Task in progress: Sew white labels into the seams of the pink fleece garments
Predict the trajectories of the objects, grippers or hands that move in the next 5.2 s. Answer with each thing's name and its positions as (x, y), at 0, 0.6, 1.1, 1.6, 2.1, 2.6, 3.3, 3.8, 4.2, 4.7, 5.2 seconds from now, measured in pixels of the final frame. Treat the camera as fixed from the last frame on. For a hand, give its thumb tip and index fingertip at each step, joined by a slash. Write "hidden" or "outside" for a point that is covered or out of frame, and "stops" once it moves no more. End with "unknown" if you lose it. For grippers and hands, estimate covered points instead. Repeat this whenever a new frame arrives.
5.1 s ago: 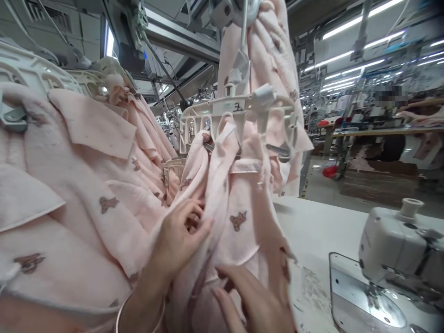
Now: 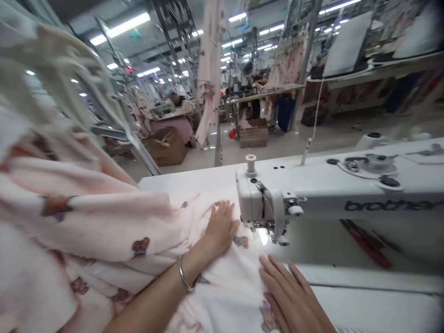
pink fleece garment with bear print: (149, 250) (145, 253) (140, 258) (140, 258) (163, 250) (171, 246) (172, 246) (169, 244) (167, 245) (169, 244) (169, 239)
small white label: hidden (137, 143) (249, 281) (245, 294) (230, 242) (255, 251) (254, 250) (253, 250) (254, 252) (255, 252) (254, 243)
left hand: (238, 217)/(237, 209) (138, 139)/(141, 137) (261, 297)/(261, 303) (242, 282)/(234, 288) (232, 247)/(234, 252) (251, 244)/(249, 249) (249, 246)/(248, 250) (243, 248)/(247, 241) (244, 279)/(255, 259) (244, 280)/(256, 259) (244, 271)/(255, 251)

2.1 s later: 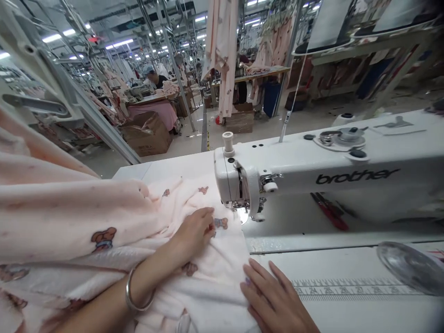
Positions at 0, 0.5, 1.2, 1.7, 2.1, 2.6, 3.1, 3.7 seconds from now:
pink fleece garment with bear print: (139, 240) (149, 234) (151, 231) (147, 230) (145, 231) (148, 228) (148, 222) (149, 224)
small white label: (212, 225) (236, 231) (235, 230) (234, 229) (235, 231) (236, 232) (235, 223) (234, 219)
left hand: (214, 229)/(216, 233) (233, 225)/(231, 229) (231, 226)/(230, 230) (224, 229)/(228, 222) (225, 256)/(236, 237) (226, 258)/(237, 237) (225, 250)/(236, 231) (224, 242)/(234, 225)
right hand: (254, 299)/(244, 289) (250, 246)/(247, 239) (248, 250)/(241, 236) stops

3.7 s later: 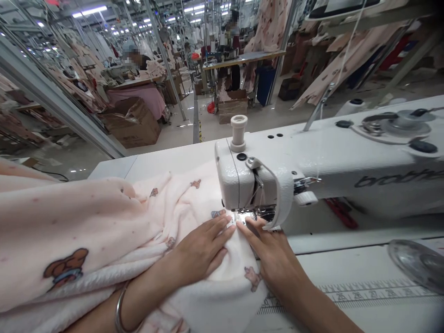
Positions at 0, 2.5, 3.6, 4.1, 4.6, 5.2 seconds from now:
pink fleece garment with bear print: hidden (104, 221) outside outside outside (75, 261)
left hand: (225, 249)/(236, 229) outside unknown

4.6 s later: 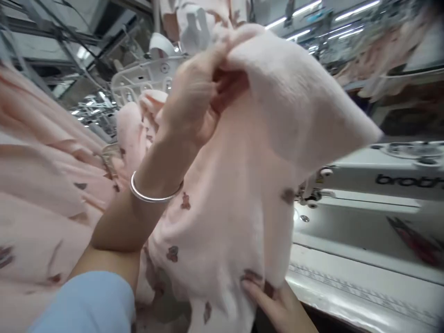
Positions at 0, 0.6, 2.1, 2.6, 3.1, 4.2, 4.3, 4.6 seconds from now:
pink fleece garment with bear print: (229, 203) (196, 190) (196, 181) (195, 183) (195, 183) (199, 181) (201, 184) (200, 187)
small white label: hidden hidden hidden hidden (302, 218) (267, 198) (280, 214) (281, 208)
left hand: (200, 56)/(233, 65) (243, 196)/(247, 190) (243, 198)/(240, 199) unknown
right hand: (254, 286)/(245, 268) (331, 238)/(324, 227) unknown

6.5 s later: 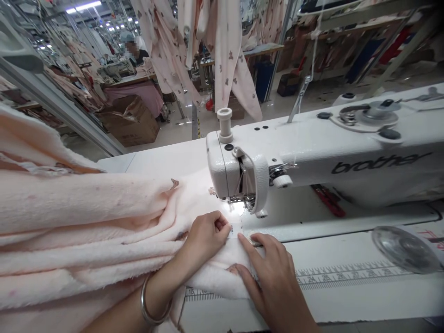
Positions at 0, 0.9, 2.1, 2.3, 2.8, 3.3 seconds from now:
pink fleece garment with bear print: (114, 236) (114, 235) (119, 231) stops
small white label: (234, 230) (235, 231) (233, 218) (233, 218) (233, 215) (231, 211)
left hand: (229, 225)/(228, 232) (222, 266)/(236, 240) (218, 246)/(232, 227) (219, 246)/(233, 226) (219, 242)/(233, 224) (219, 239)/(232, 220)

